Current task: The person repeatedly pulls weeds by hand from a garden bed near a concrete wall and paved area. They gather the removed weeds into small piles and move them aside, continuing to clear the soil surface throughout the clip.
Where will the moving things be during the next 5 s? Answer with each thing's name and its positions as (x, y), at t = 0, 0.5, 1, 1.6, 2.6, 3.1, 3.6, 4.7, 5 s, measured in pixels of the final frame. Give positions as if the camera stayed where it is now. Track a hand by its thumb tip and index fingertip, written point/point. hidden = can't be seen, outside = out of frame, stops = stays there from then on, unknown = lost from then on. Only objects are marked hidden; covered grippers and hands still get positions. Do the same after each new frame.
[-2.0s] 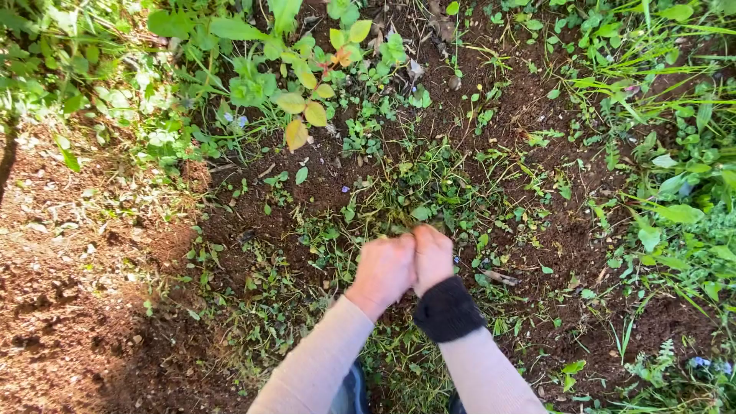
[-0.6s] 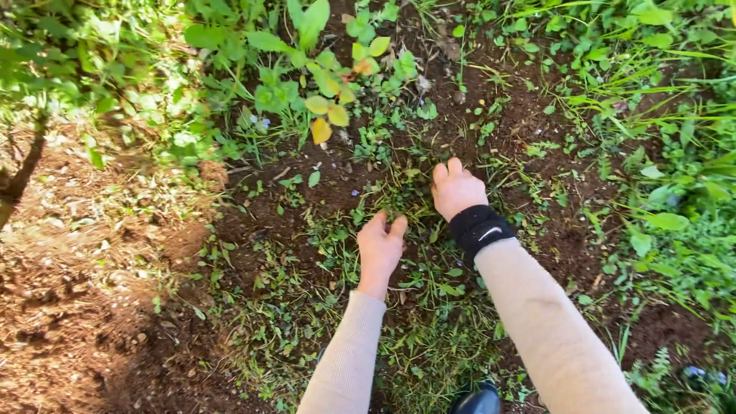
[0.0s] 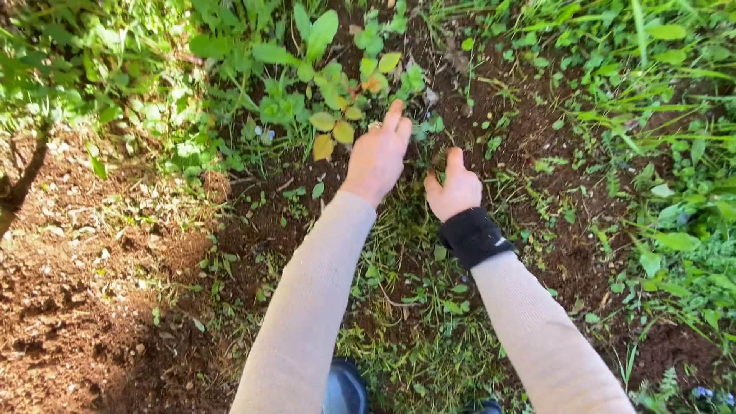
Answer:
leafy weed clump with soil-covered roots: (282, 106) (282, 106) (282, 106) (282, 106) (282, 106) (282, 106) (282, 106) (259, 111) (269, 148)
left hand: (387, 145)/(401, 130) (375, 82)/(408, 29) (372, 72)/(368, 85) (487, 101)/(478, 119) (431, 109)/(422, 112) (410, 24)/(405, 17) (470, 63)/(476, 67) (309, 133)/(301, 108) (324, 155)/(305, 145)
right hand: (428, 174)/(448, 156) (434, 177)/(441, 165) (428, 174)/(437, 159) (428, 171)/(437, 163) (440, 182)/(457, 152) (430, 175)/(441, 153) (435, 168)/(445, 159) (367, 195)/(368, 179) (361, 212)/(362, 195)

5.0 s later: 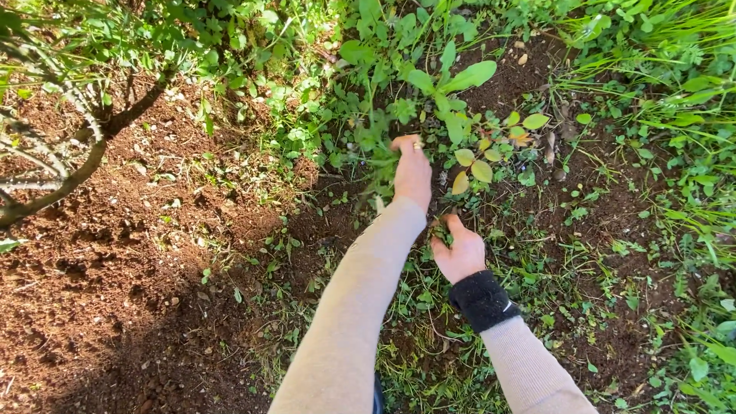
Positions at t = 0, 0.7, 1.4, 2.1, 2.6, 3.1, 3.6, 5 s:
leafy weed clump with soil-covered roots: (378, 158) (382, 161) (393, 199) (424, 217) (531, 247) (608, 331) outside hidden
left hand: (419, 177)/(402, 163) (393, 174)/(391, 180) (399, 236)/(396, 236) (403, 276)/(432, 261) (544, 303)/(526, 274) (689, 413)/(617, 371) outside outside
right hand: (435, 239)/(439, 223) (396, 157)/(409, 170) (399, 211)/(402, 219) (428, 239)/(434, 223) (516, 268)/(532, 244) (588, 337)/(580, 334) outside outside

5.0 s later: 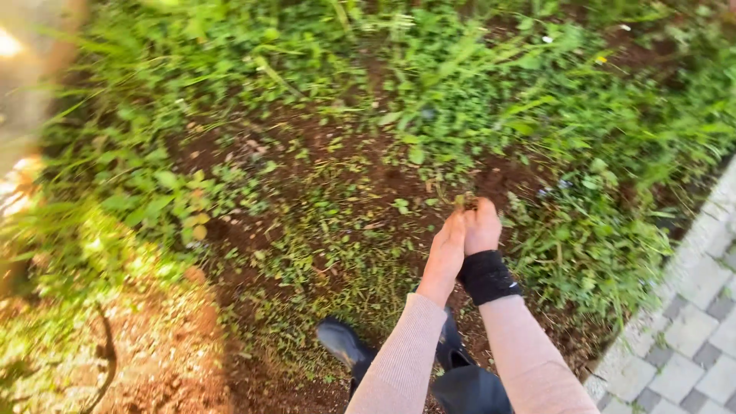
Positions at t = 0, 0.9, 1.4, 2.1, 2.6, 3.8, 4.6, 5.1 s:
left hand: (458, 217)/(464, 211) (262, 235)/(283, 236) (254, 224)/(280, 238) (259, 211)/(250, 213) (247, 213)/(245, 216) (236, 239)/(242, 241) (196, 262)/(198, 262) (174, 284)/(167, 270)
right hand: (481, 209)/(471, 204) (285, 246)/(276, 237) (277, 229)/(292, 226) (266, 210)/(266, 189) (271, 205)/(273, 197) (259, 232)/(257, 229) (183, 261)/(211, 247) (205, 263)/(220, 259)

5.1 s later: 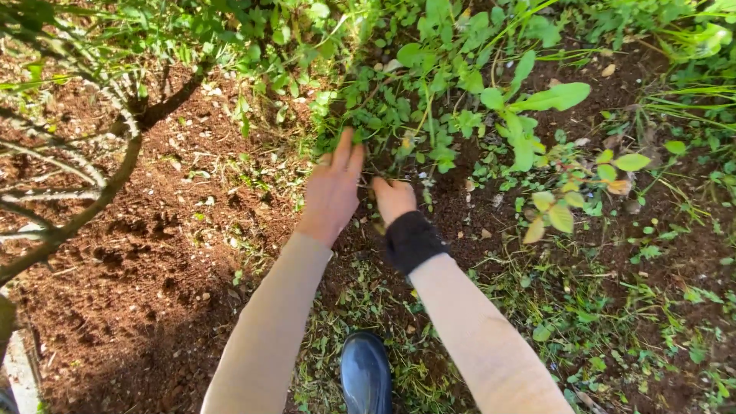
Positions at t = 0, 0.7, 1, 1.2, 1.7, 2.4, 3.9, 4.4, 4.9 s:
bunch of grass and leafy weeds: hidden hidden hidden hidden hidden outside outside outside (338, 62)
left hand: (348, 176)/(362, 152) (350, 164)/(348, 168) (359, 185)/(360, 189) (320, 164)/(315, 156) (299, 163)/(297, 162) (364, 140)/(358, 135) (383, 189)/(384, 189) (388, 64)/(384, 25) (375, 103)/(368, 114)
right hand: (379, 181)/(385, 189) (378, 129)/(380, 114) (375, 118)/(366, 97) (375, 124)/(372, 116) (390, 172)/(391, 170) (419, 183)/(428, 170) (425, 202)/(429, 190) (425, 158)/(433, 135) (425, 158)/(434, 137)

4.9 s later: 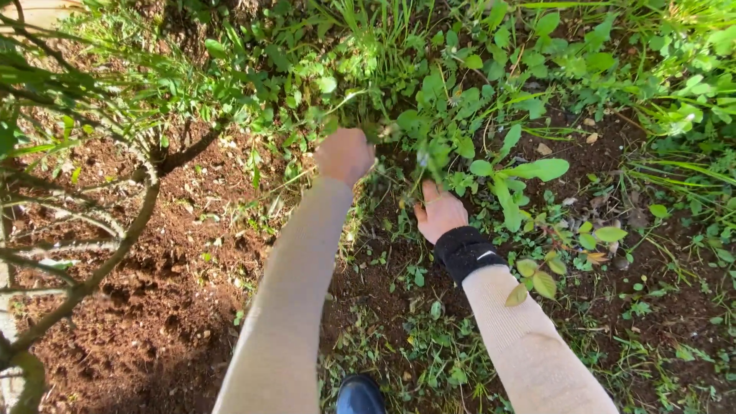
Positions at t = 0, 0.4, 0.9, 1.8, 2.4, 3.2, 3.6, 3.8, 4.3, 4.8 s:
bunch of grass and leafy weeds: (336, 121) (321, 128) (316, 105) (331, 185) (308, 164) (287, 1) (291, 72) (294, 95) (266, 17) (259, 46)
left hand: (370, 156)/(363, 165) (398, 139)/(398, 131) (384, 62)/(365, 53) (392, 163)/(391, 150) (356, 112)/(345, 105) (356, 34)/(357, 6) (352, 38)/(344, 30) (355, 56)/(352, 57) outside (310, 13)/(312, 19)
right hand: (417, 205)/(426, 185) (416, 204)/(424, 189) (415, 206)/(421, 193) (414, 203)/(424, 207) (419, 206)/(423, 186) (411, 180)/(417, 178) (414, 179)/(415, 171) (411, 175)/(416, 178) (405, 173)/(416, 159) (404, 176)/(418, 167)

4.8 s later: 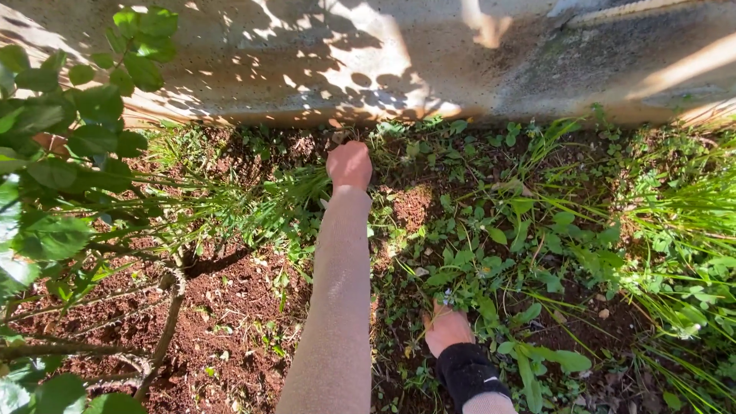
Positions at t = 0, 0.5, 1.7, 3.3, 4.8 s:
bunch of grass and leafy weeds: (311, 184) (377, 175) (383, 199) (338, 259) (357, 333)
left hand: (360, 165)/(360, 168) (442, 181)/(463, 167) (429, 184)/(435, 182) (348, 291)/(331, 275) (368, 363)/(352, 331)
right hand: (423, 315)/(436, 304) (423, 310)/(435, 304) (421, 307)/(431, 311) (426, 312)/(435, 324) (422, 384)/(431, 372)

